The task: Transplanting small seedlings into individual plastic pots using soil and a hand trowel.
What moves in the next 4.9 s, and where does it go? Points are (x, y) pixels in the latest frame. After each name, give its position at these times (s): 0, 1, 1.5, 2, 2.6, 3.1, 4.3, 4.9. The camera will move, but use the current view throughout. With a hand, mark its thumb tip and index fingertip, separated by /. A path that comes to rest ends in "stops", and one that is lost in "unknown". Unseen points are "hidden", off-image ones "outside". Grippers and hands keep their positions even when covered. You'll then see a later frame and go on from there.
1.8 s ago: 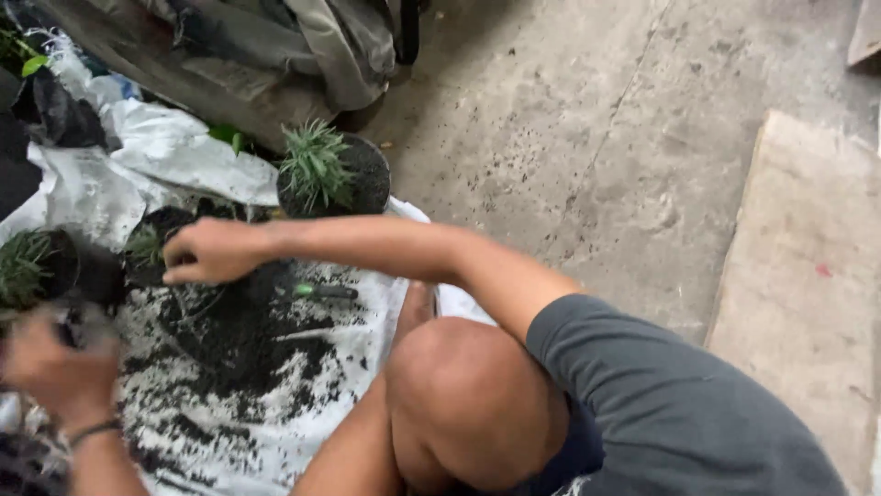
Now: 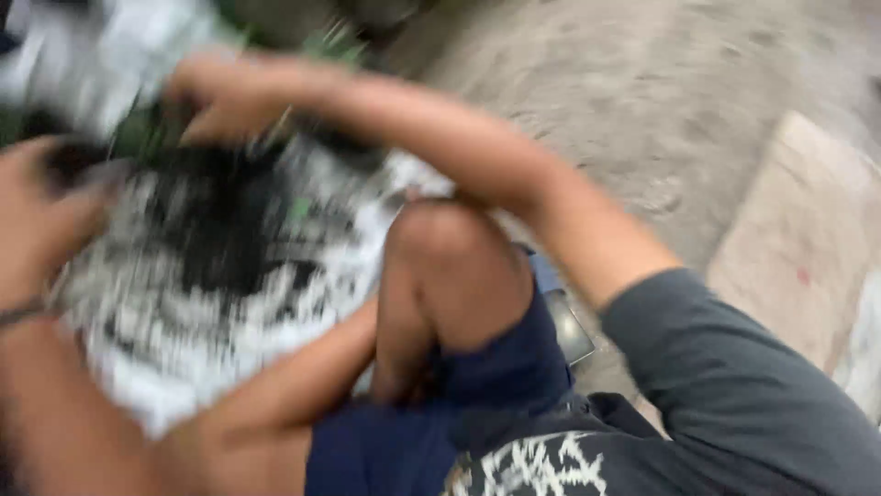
hand trowel with green and black handle: (292, 207) (298, 202) (290, 176) (307, 162) (284, 155) (294, 140) (283, 160) (258, 218)
left hand: (288, 209)/(325, 225) (252, 236)/(190, 230) (255, 247)/(216, 238) (254, 207)/(219, 208) (289, 188)/(267, 193) (308, 186)/(288, 158) (298, 218)/(271, 210) (234, 257)/(210, 267)
right hand: (211, 159)/(209, 150) (336, 213)/(326, 194) (323, 201)/(325, 183) (339, 202)/(323, 167) (322, 183)/(316, 172) (336, 192)/(328, 161) (331, 192)/(320, 169) (307, 229)/(303, 219)

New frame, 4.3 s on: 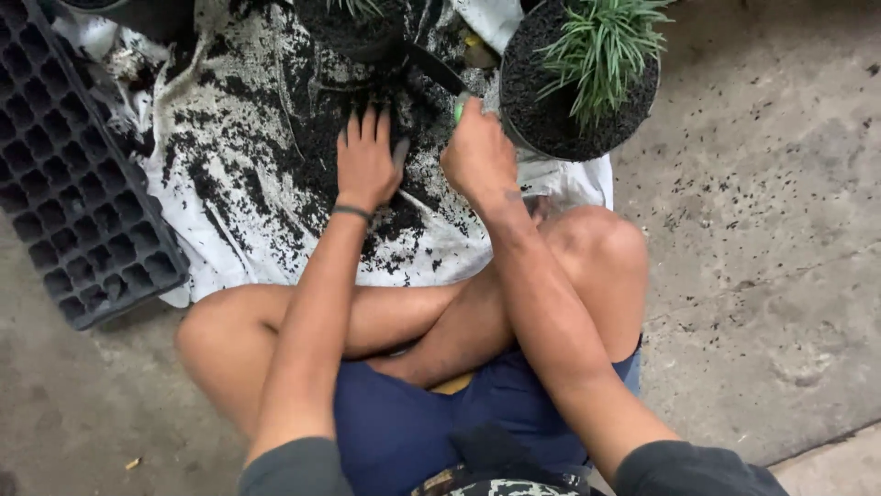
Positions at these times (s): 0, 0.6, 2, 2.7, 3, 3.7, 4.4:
hand trowel with green and black handle: (449, 85) (384, 126) (401, 120) (406, 157) (414, 153) (442, 137) (442, 137)
left hand: (406, 139)/(384, 113) (328, 140)/(296, 133) (330, 128)/(311, 122) (360, 158)/(318, 152) (406, 162)/(349, 124) (377, 120)/(362, 110) (396, 64)/(362, 12)
right hand: (469, 144)/(470, 112) (418, 161)/(418, 148) (431, 153)/(425, 142) (423, 189)/(422, 172) (430, 178)/(438, 165) (397, 116)/(407, 113) (389, 83)/(364, 86)

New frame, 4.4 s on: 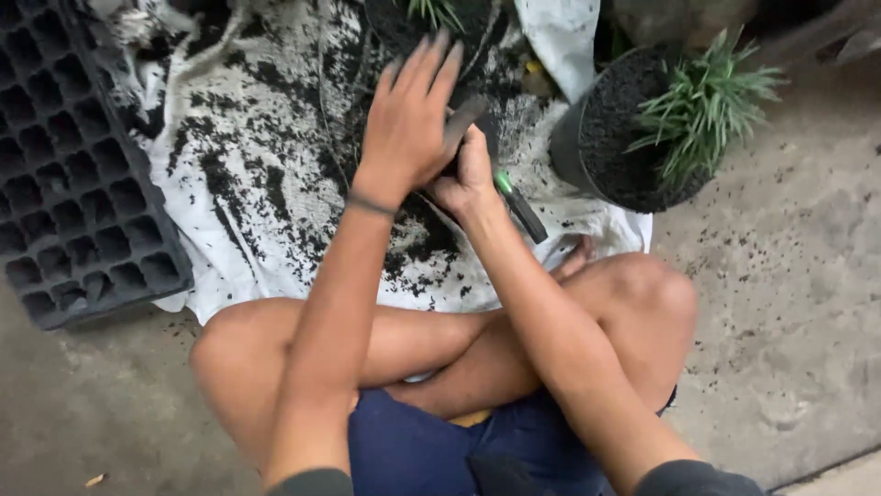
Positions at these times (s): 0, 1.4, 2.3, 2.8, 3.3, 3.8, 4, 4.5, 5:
small black pot with bushy seedling: hidden outside outside (338, 96) (335, 121) stops
left hand: (480, 103)/(455, 44) (543, 45)/outside outside (325, 146)/(310, 150) (301, 168)/(253, 151) (290, 156)/(293, 105) (271, 149)/(293, 112) (279, 129)/(295, 102) (286, 152)/(238, 124)
right hand: (451, 113)/(425, 110) (438, 141)/(422, 141) (427, 131)/(417, 140) (439, 117)/(432, 130) (460, 117)/(449, 126) (454, 112)/(445, 121) (450, 109)/(440, 119) (444, 106)/(435, 116) (458, 88)/(443, 98)

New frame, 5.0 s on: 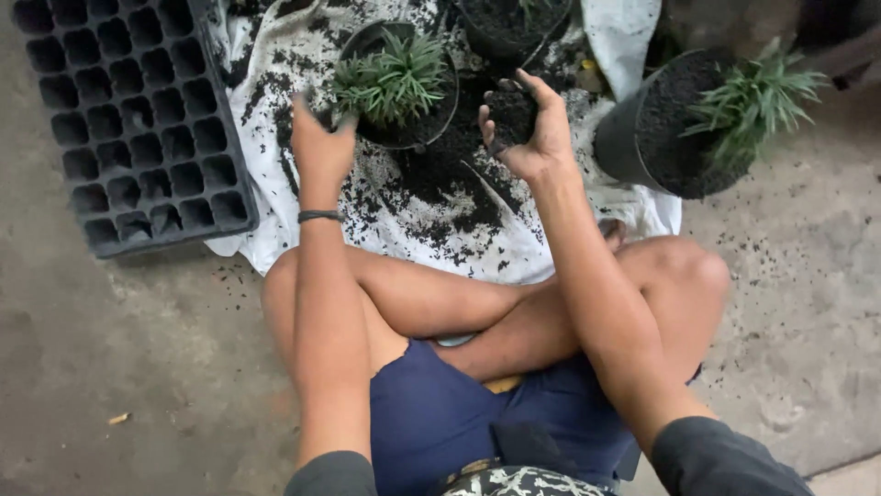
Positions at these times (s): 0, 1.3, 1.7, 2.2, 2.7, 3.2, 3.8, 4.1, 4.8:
small black pot with bushy seedling: (398, 85) (408, 102) (412, 104) (404, 112) (393, 86) (418, 83) stops
left hand: (350, 121)/(311, 89) (385, 148)/(363, 127) (389, 154)/(354, 136) (383, 158)/(362, 145) (374, 133)/(355, 123) (417, 152)/(383, 146) (433, 154)/(393, 145) (435, 163)/(411, 140) (470, 159)/(458, 157)
right hand: (527, 74)/(509, 85) (428, 154)/(456, 106) (431, 164)/(456, 115) (433, 162)/(445, 117) (438, 117)/(432, 78) (437, 134)/(447, 107) (457, 145)/(461, 119) (471, 145)/(462, 120) (446, 167)/(446, 148)

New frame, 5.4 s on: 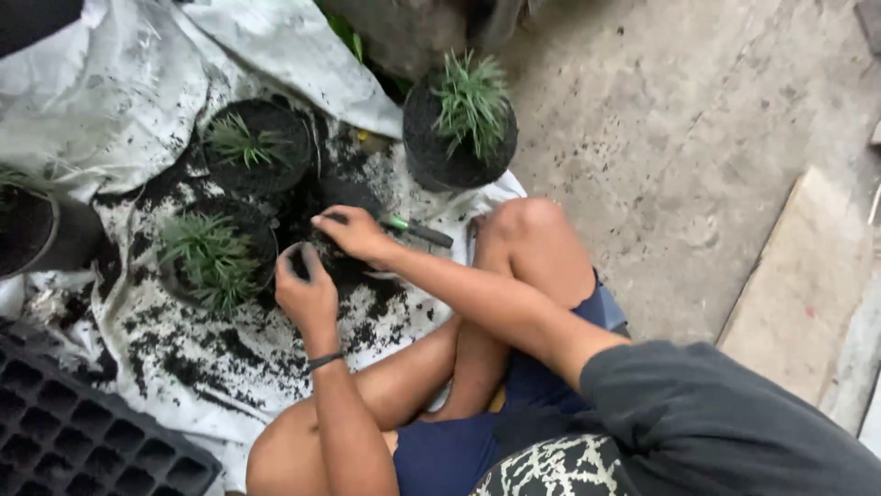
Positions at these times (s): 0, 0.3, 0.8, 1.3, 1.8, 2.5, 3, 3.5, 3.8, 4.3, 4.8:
hand trowel with green and black handle: (383, 216) (383, 216) (383, 216) (383, 216) (383, 216) (383, 216) (383, 216) (383, 216) (383, 216) (359, 221) (330, 158)
left hand: (306, 248)/(296, 244) (348, 236)/(328, 212) (318, 243)/(309, 229) (177, 311)/(164, 317) (157, 315)/(158, 311) (199, 290)/(187, 280) (176, 306)/(169, 295) (204, 327)/(213, 328) (265, 332)/(271, 344) (290, 299)/(273, 295) (310, 299)/(290, 286)
right hand: (317, 222)/(318, 221) (355, 189)/(355, 196) (336, 190)/(338, 205) (114, 258)/(114, 243) (179, 284)/(132, 304) (157, 267)/(164, 262) (241, 265)/(203, 228) (297, 269)/(274, 248) (295, 301)/(274, 283) (366, 254)/(374, 241) (351, 202)/(333, 172)

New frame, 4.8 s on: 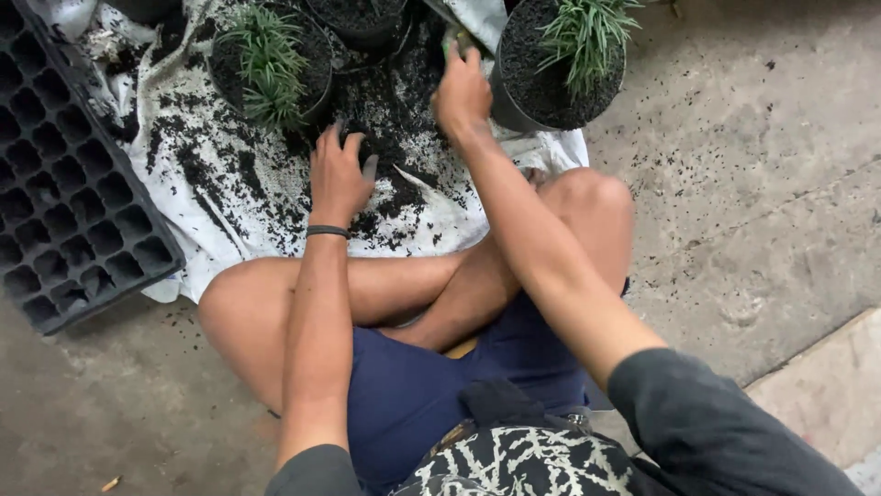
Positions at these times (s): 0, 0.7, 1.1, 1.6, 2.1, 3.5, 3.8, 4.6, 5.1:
hand trowel with green and black handle: (443, 39) (427, 108) (409, 122) (401, 141) (403, 143) (409, 100) (400, 107) (396, 133) (397, 143)
left hand: (372, 159)/(359, 137) (385, 168)/(346, 135) (379, 188)/(345, 136) (380, 196)/(319, 147) (386, 183)/(329, 130) (334, 167)/(321, 144) (387, 201)/(318, 135) (363, 163)/(328, 140) (364, 183)/(330, 139)
right hand: (455, 81)/(453, 40) (436, 159)/(440, 132) (428, 159)/(429, 135) (427, 182)/(421, 154) (425, 182)/(420, 157) (425, 139)/(423, 117) (418, 165)/(411, 121) (412, 187)/(408, 151) (399, 207)/(396, 197)

